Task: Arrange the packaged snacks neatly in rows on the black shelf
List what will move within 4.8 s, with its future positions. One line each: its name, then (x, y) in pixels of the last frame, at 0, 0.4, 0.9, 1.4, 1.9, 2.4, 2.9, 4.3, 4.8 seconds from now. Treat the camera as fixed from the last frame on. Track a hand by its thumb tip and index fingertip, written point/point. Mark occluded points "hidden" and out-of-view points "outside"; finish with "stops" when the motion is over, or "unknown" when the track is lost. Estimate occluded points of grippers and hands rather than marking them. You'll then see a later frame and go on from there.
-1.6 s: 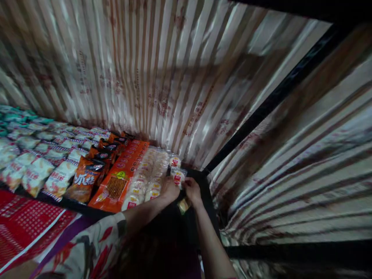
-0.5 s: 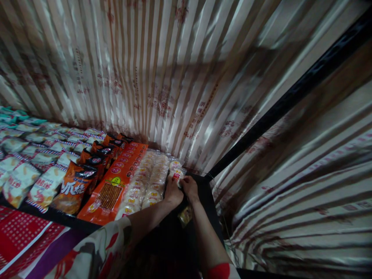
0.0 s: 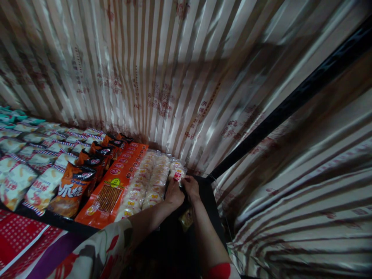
left hand: (179, 192)/(179, 182) (180, 191)/(181, 182) (178, 190)/(181, 182) (178, 190)/(179, 179) (182, 190)/(182, 183) (184, 206)/(187, 201) outside/(174, 267) unknown
right hand: (183, 179)/(183, 178) (184, 177)/(184, 177) (182, 176)/(182, 175) (181, 176)/(181, 174) (184, 177)/(184, 176) (185, 196)/(183, 191) (172, 248)/(169, 240) outside outside

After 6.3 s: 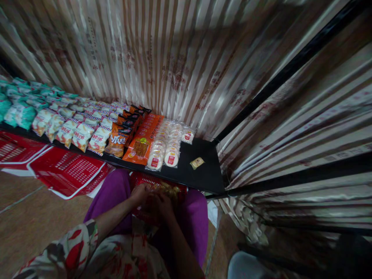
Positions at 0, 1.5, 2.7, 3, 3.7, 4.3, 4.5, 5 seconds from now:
round white rice cracker packet with red label: hidden (160, 187) (166, 183) (168, 184) (172, 183) (181, 173) (184, 167) (193, 157)
left hand: (148, 190)/(149, 193) (154, 182)/(152, 184) (161, 192)/(158, 192) unknown
right hand: (155, 195)/(151, 193) (170, 188)/(167, 183) (170, 188)/(169, 182) (173, 188)/(173, 181) (178, 185)/(175, 180) (187, 176)/(185, 172) (190, 167)/(188, 166) (197, 159)/(196, 159)

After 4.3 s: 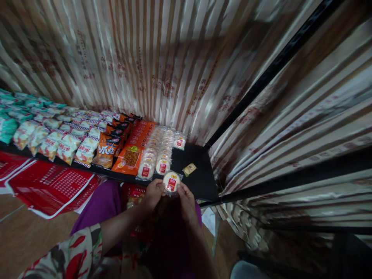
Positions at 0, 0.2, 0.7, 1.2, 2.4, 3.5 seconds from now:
round white rice cracker packet with red label: (171, 182) (174, 175) (183, 165) (188, 164) (185, 152) (182, 147)
left hand: (167, 184)/(166, 184) (169, 179)/(169, 177) (177, 170)/(177, 166) (181, 171)/(183, 168) (185, 163)/(180, 153) unknown
right hand: (178, 185)/(176, 181) (180, 175)/(179, 173) (187, 166)/(186, 166) (192, 166)/(191, 164) (190, 154)/(189, 153) (186, 150)/(185, 149)

